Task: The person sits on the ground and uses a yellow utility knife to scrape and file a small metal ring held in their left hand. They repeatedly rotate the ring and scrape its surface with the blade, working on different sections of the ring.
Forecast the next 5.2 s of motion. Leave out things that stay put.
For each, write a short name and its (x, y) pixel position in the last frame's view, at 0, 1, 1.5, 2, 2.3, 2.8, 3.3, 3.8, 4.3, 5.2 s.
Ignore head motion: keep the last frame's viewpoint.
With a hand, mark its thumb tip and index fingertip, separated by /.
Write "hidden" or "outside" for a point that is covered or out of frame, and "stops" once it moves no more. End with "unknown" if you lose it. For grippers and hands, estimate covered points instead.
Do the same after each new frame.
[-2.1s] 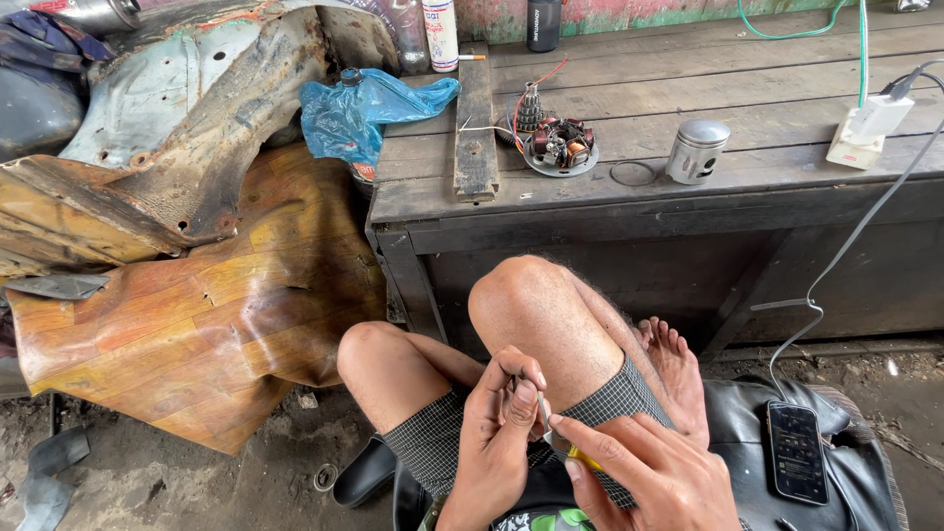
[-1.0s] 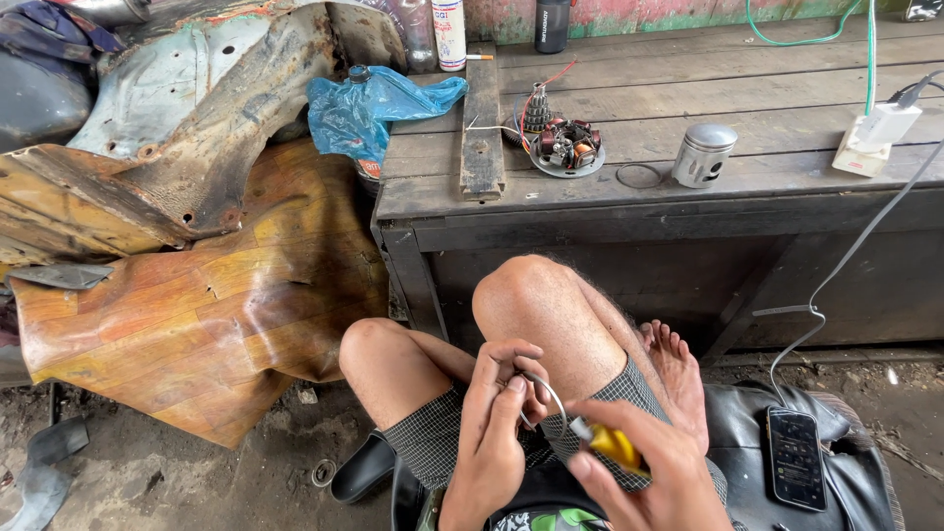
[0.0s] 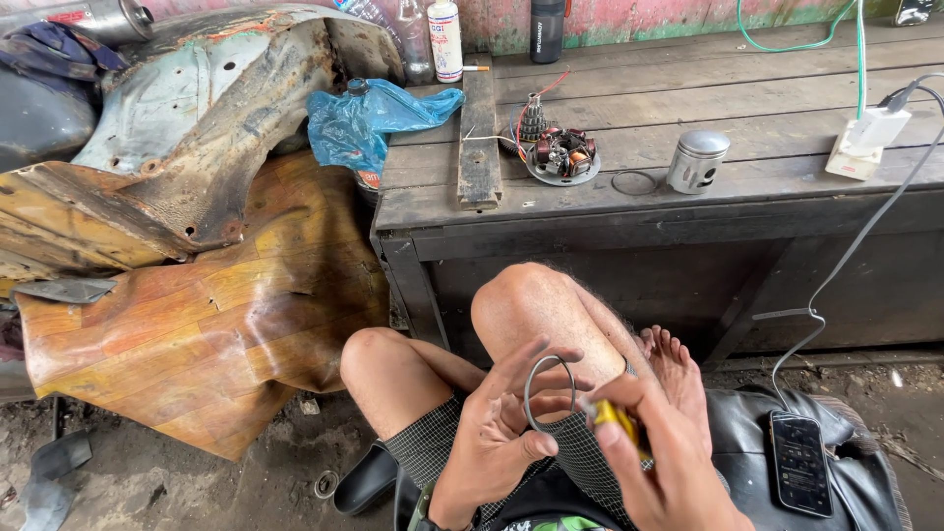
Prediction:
thin metal piston ring: (549, 394) (568, 428) (571, 422) (575, 426) (576, 425) (576, 425) (556, 397) (551, 403) (553, 410) (548, 417)
yellow utility knife: (615, 425) (608, 445) (604, 458) (610, 455) (609, 465) (608, 463) (620, 442) (614, 451) (620, 455) (616, 464)
left hand: (554, 445)/(546, 341) (577, 486)/(575, 383) (574, 486)/(575, 385) (580, 494)/(578, 388) (580, 495)/(582, 390) (582, 491)/(584, 390) (594, 443)/(566, 356) (586, 440)/(569, 367) (584, 448)/(572, 373) (565, 450)/(567, 395)
right hand: (599, 421)/(593, 409) (583, 450)/(578, 419) (579, 456)/(579, 426) (582, 459)/(586, 428) (583, 464)/(588, 434) (584, 463)/(588, 432) (596, 448)/(588, 412) (591, 453)/(578, 414) (599, 455)/(585, 416) (595, 460)/(577, 419)

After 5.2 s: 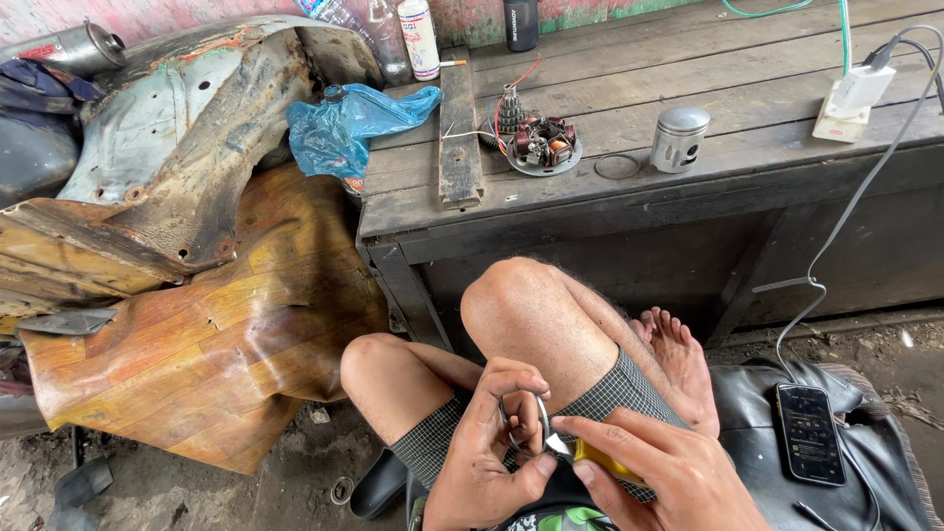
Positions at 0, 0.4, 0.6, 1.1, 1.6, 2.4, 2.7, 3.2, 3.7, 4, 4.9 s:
thin metal piston ring: (529, 419) (529, 403) (524, 383) (564, 398) (570, 375) (534, 365) (539, 364) (549, 368) stops
yellow utility knife: (602, 460) (606, 438) (612, 419) (637, 403) (618, 414) (587, 390) (586, 379) (583, 389) (581, 388) (582, 390) (605, 392)
left hand: (549, 450)/(547, 395) (563, 435)/(538, 374) (565, 409)/(528, 349) (568, 453)/(554, 356) (563, 438)/(537, 331) (538, 377)/(551, 340) (533, 366)/(556, 348) (551, 376)/(559, 358) (554, 381)/(562, 361) (558, 384)/(564, 361) (541, 369)/(546, 340)
right hand: (581, 457)/(560, 417) (581, 441)/(565, 403) (579, 422)/(574, 388) (595, 396)/(608, 428) (569, 408)/(593, 414) (578, 395)/(570, 379) (575, 381)/(572, 361) (572, 386)/(562, 363) (568, 389)/(577, 380) (570, 392)/(579, 386) (585, 387)/(581, 371)

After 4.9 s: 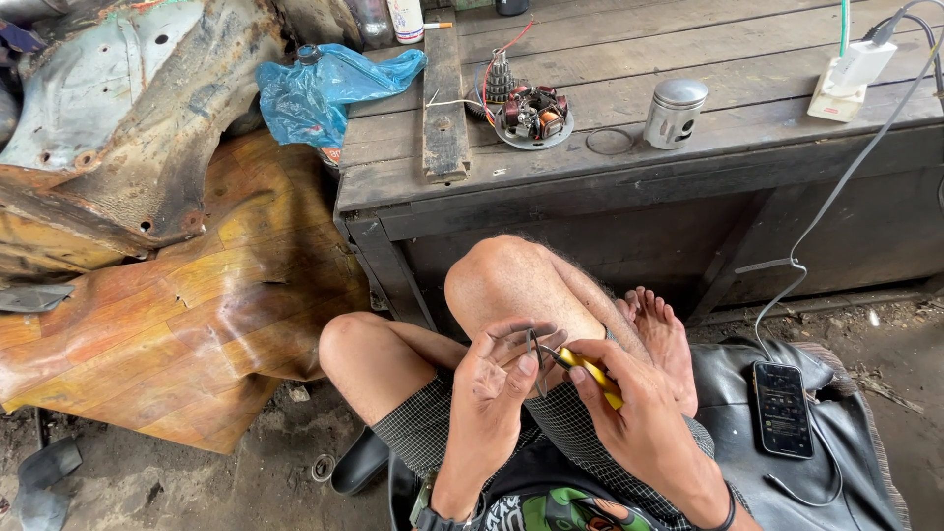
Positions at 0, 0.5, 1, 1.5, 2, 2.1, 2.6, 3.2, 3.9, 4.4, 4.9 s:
left hand: (531, 355)/(535, 323) (532, 360)/(537, 328) (539, 362)/(540, 331) (541, 366)/(542, 333) (539, 369)/(544, 336) stops
right hand: (575, 372)/(570, 355) (573, 373)/(569, 358) (574, 374)/(569, 362) (577, 375)/(573, 365) (576, 376)/(576, 367) (577, 377)/(577, 368) (576, 380)/(572, 369) stops

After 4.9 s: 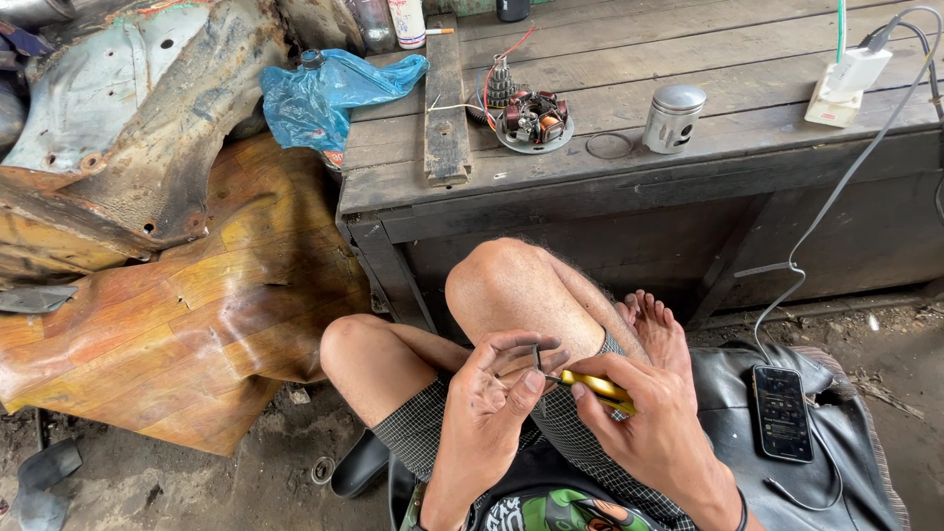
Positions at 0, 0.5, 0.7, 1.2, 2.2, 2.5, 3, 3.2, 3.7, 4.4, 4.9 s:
thin metal piston ring: (538, 360) (535, 359) (536, 359) (539, 360) (536, 361) (538, 362) (536, 385) (520, 404) (532, 409) (512, 402) (517, 401)
yellow utility knife: (596, 386) (591, 380) (592, 383) (593, 381) (593, 382) (596, 381) (602, 391) (564, 391) (574, 379) (584, 393) (574, 395)
left hand: (543, 373)/(547, 341) (540, 372)/(545, 340) (537, 372)/(545, 341) (542, 374)/(546, 344) (538, 375)/(545, 344) (540, 375)/(546, 345) (534, 390)/(543, 358) (527, 418)/(530, 371) (554, 458)/(533, 365) (525, 444)/(508, 354) (523, 443)/(511, 357)
right hand: (578, 383)/(573, 377) (572, 383)/(572, 371) (574, 388)/(572, 378) (574, 386)/(572, 376) (574, 387)/(573, 377) (577, 385)/(577, 374) (572, 390)/(564, 368) (529, 391)/(528, 374) (535, 378)/(558, 395) (573, 407)/(555, 371) (562, 406)/(555, 377)

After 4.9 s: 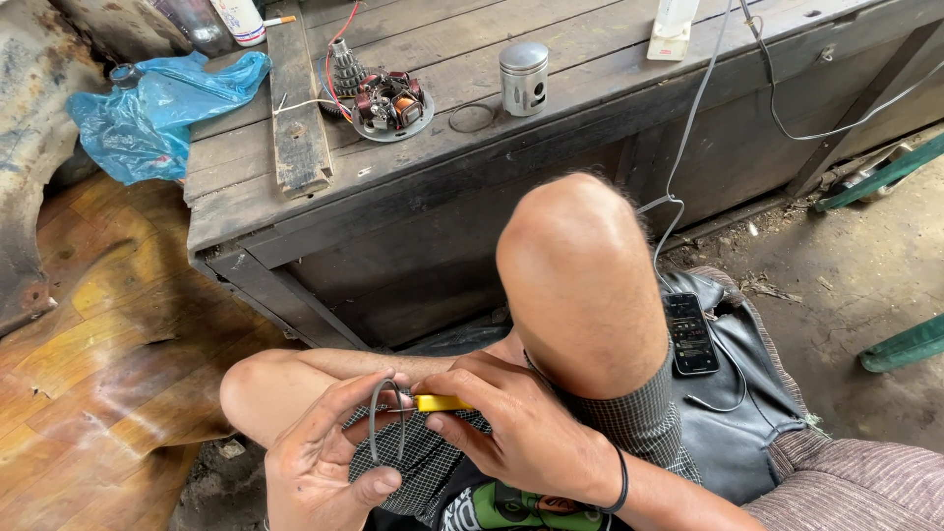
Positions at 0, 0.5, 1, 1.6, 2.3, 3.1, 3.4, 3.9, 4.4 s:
left hand: (392, 472)/(379, 377) (408, 457)/(388, 371) (404, 454)/(384, 371) (409, 452)/(391, 370) (394, 451)/(391, 369) (388, 454)/(387, 373) stops

